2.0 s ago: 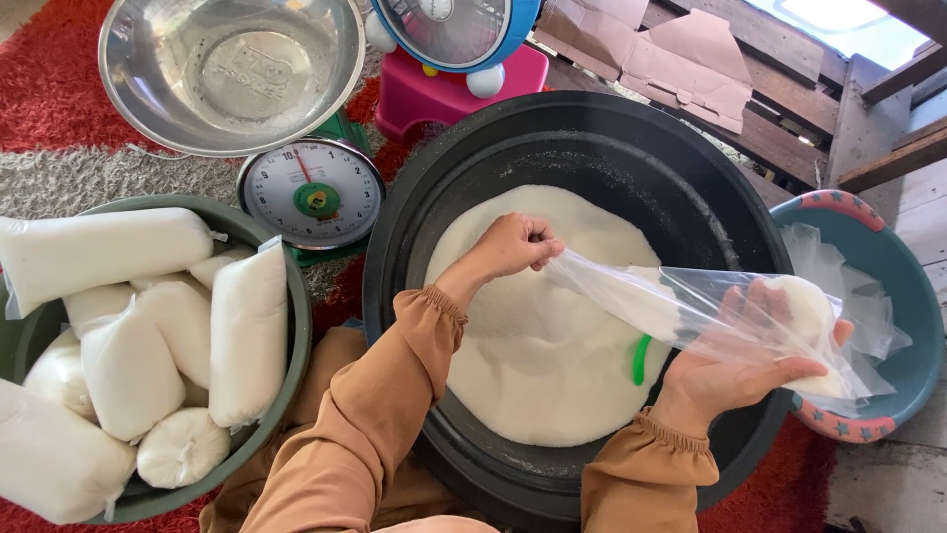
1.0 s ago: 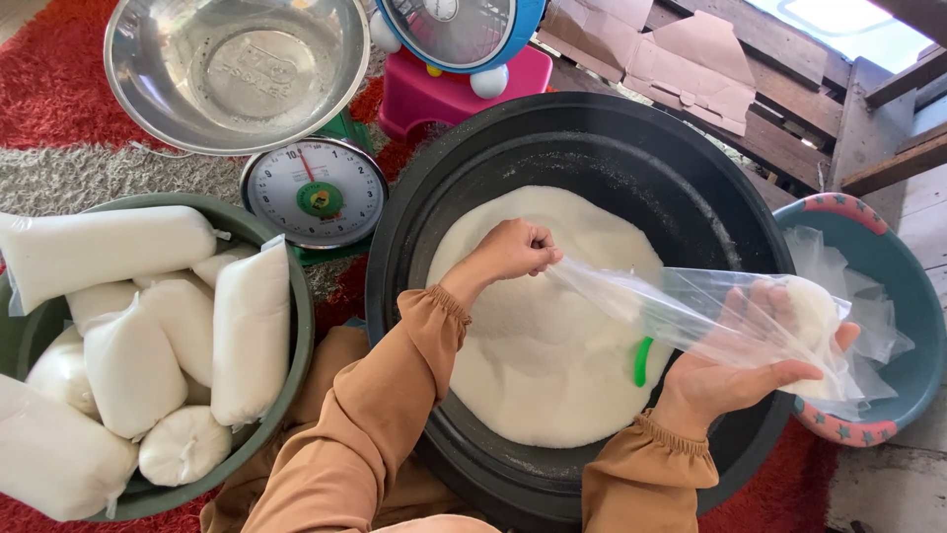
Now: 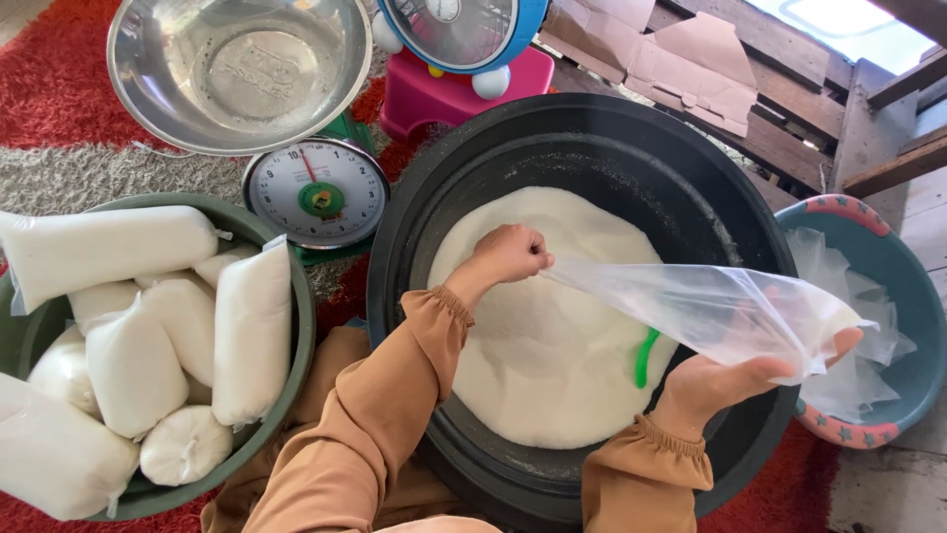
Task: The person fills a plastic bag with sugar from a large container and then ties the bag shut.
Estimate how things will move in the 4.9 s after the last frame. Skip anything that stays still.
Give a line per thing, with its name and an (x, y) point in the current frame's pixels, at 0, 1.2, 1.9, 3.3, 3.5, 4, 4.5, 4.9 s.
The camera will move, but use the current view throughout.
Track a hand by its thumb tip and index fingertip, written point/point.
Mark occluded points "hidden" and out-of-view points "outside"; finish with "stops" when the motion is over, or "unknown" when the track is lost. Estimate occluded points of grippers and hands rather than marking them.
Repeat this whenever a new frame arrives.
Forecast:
clear plastic bag: (716, 308) (663, 318) (659, 281) (691, 292) (695, 287) (709, 278) (727, 289) (720, 294)
left hand: (546, 259)/(538, 266) (544, 247)/(536, 255) (526, 236)/(531, 249) (534, 223)/(544, 218) (541, 211)/(550, 216) (557, 231)/(566, 225) (561, 242)/(566, 233) (557, 206)/(571, 217)
right hand: (785, 386)/(847, 335) (774, 329)/(766, 319) (761, 283)/(768, 270) (850, 301)/(886, 281) (867, 297)/(882, 283) (814, 315)/(859, 284) (890, 304)/(891, 300) (901, 296)/(894, 311)

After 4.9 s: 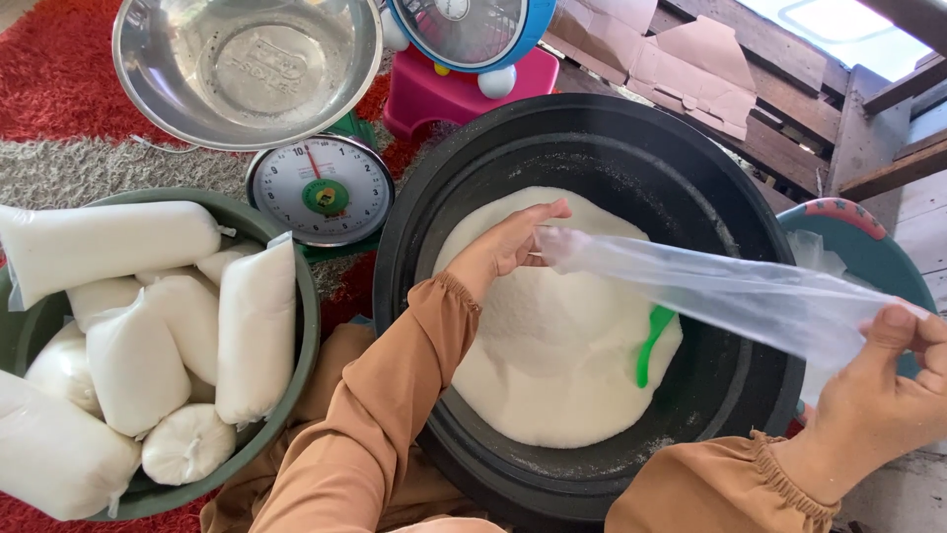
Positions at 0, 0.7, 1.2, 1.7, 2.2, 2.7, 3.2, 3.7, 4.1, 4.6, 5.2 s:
clear plastic bag: (719, 293) (715, 305) (733, 309) (750, 294) (736, 299) (733, 293) (733, 305) (735, 311) (750, 318) stops
left hand: (560, 204)/(571, 216) (568, 224)/(570, 206) (577, 246)/(585, 226) (584, 252)/(590, 233) (582, 238)/(586, 227) (577, 220)/(586, 205) (580, 239)/(588, 227) (568, 225)/(585, 215) (583, 247)/(596, 214) (582, 224)/(594, 214) (588, 268)/(610, 210)
right hand: (895, 296)/(887, 310) (863, 293)/(868, 308) (888, 308)/(918, 290) (848, 313)/(893, 291) (902, 314)/(910, 322) (891, 308)/(886, 328) (877, 312)/(871, 331) (880, 309)/(877, 320) (937, 330)/(900, 335) (934, 320)/(908, 340) outside/(907, 398)

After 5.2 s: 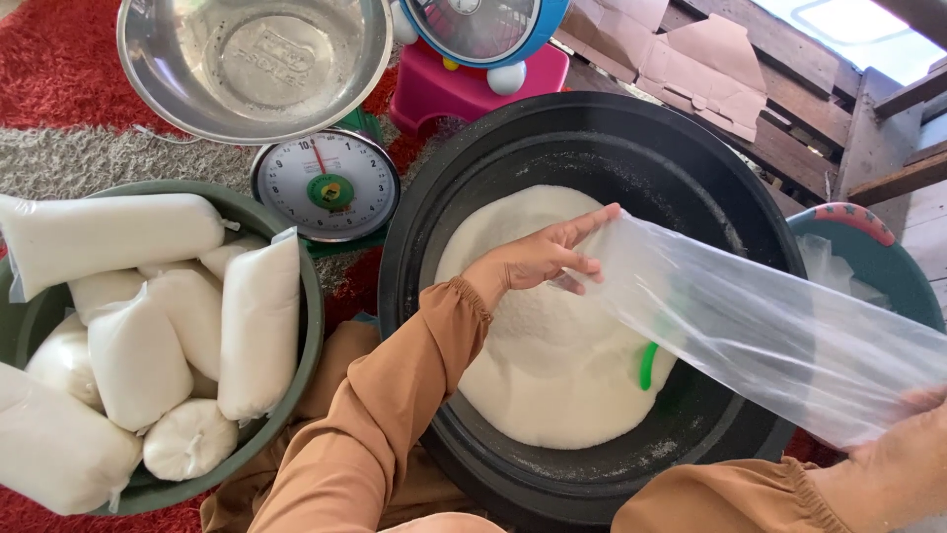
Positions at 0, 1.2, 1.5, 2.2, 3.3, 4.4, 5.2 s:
clear plastic bag: (758, 329) (749, 292) (744, 309) (737, 323) (746, 311) (748, 317) (865, 342)
left hand: (594, 270)/(617, 211) (590, 225)/(601, 227) (577, 222)/(588, 221) (588, 221)/(593, 217) (588, 228)/(600, 223) (575, 243)/(586, 230) (567, 220)/(575, 225)
right hand: outside/(912, 407) (898, 367)/(919, 333) (901, 334)/(903, 336) outside/(897, 399) (942, 356)/(896, 373) (932, 349)/(919, 348) (895, 469)/(918, 444)

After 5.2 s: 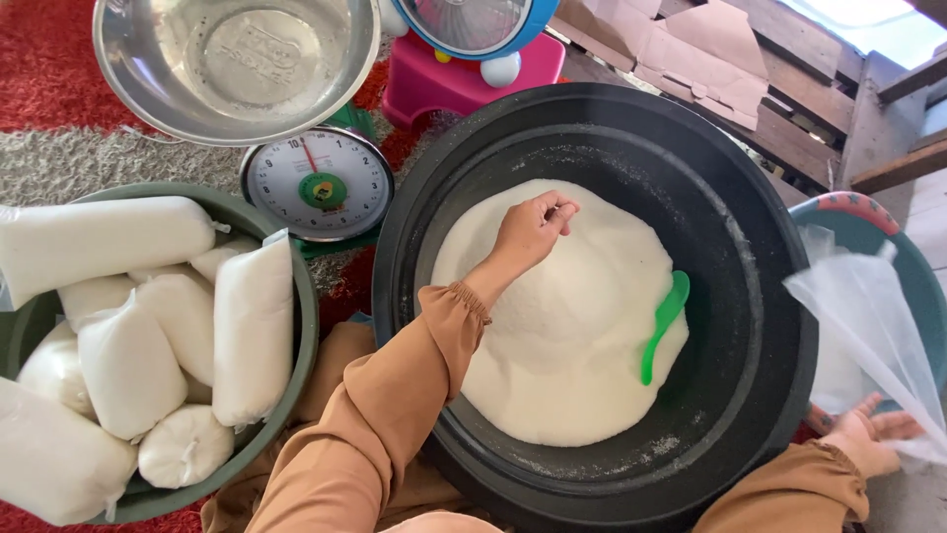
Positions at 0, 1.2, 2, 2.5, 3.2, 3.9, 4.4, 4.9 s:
left hand: (569, 212)/(577, 217) (566, 222)/(574, 215) (571, 229)/(580, 222) (574, 233)/(584, 225) (554, 203)/(625, 213) (556, 201)/(632, 210) stops

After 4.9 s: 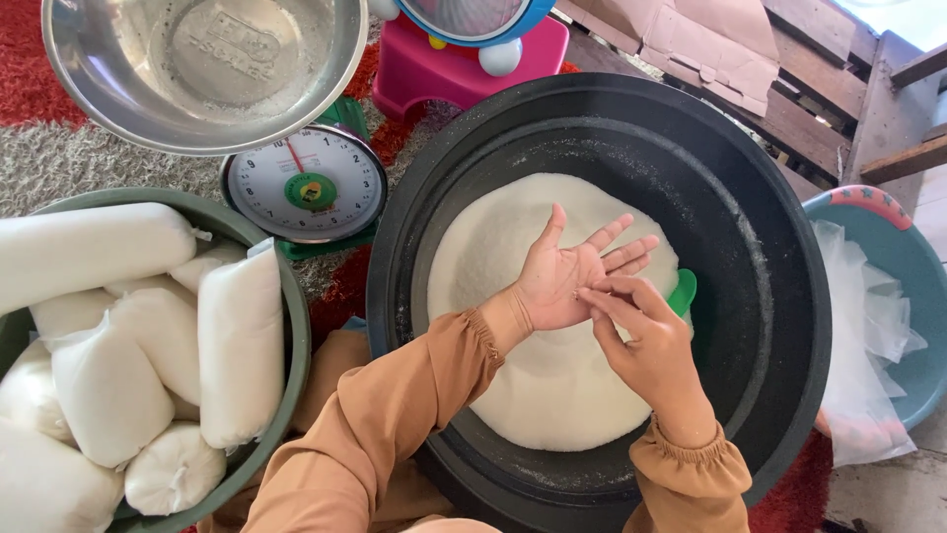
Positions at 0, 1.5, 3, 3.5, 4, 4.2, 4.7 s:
long sugar-filled plastic bag: (84, 250) (84, 250) (65, 234) (66, 244) (20, 266) (225, 293) (598, 276)
left hand: (549, 202)/(626, 213) (592, 290)/(609, 236) (117, 287)/(66, 195) (98, 270)/(60, 212) (65, 297)/outside (322, 288)/(289, 235) (585, 299)/(567, 240)
right hand: (598, 306)/(583, 297) (830, 201)/(853, 221) (592, 331)/(602, 295) (598, 326)/(607, 295) (618, 319)/(628, 293) (629, 303)/(637, 277) (578, 321)/(666, 250)

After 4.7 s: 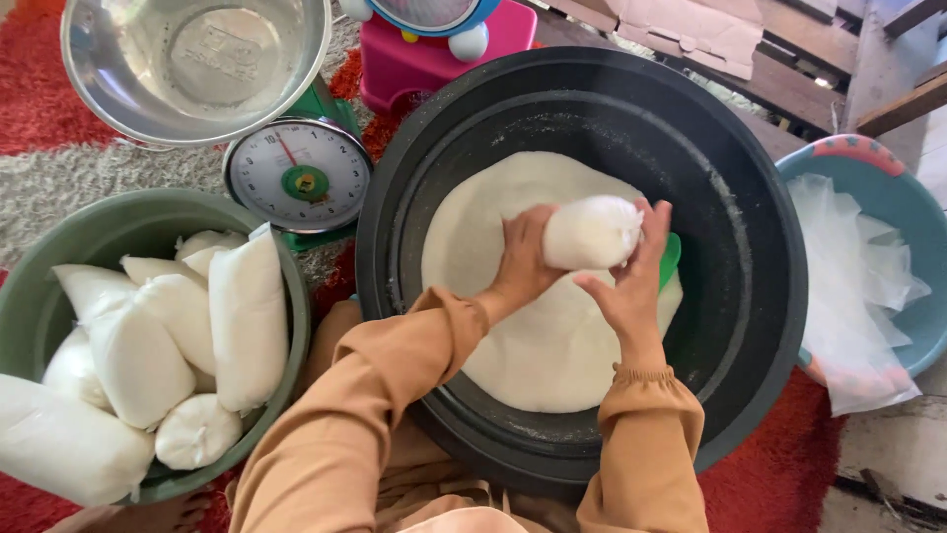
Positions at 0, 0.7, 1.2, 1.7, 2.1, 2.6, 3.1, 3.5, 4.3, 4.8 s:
long sugar-filled plastic bag: (583, 237) (575, 252) (568, 254) (559, 255) (563, 257) (567, 259) stops
left hand: (581, 269)/(557, 211) (568, 259)/(563, 231) (577, 234)/(569, 232) (564, 217)/(569, 228) (570, 254)/(574, 244) (577, 257)/(572, 249) (575, 259)/(572, 250) (577, 264)/(572, 251) (572, 262)/(568, 253) (560, 254)/(575, 248)
right hand: (569, 283)/(651, 210) (547, 274)/(631, 208) (552, 274)/(608, 209) (586, 245)/(595, 230) (588, 245)/(594, 238) (590, 249)/(589, 244) (596, 252)/(597, 249) (591, 253)/(590, 248) (588, 253)/(590, 247) (604, 246)/(607, 245)

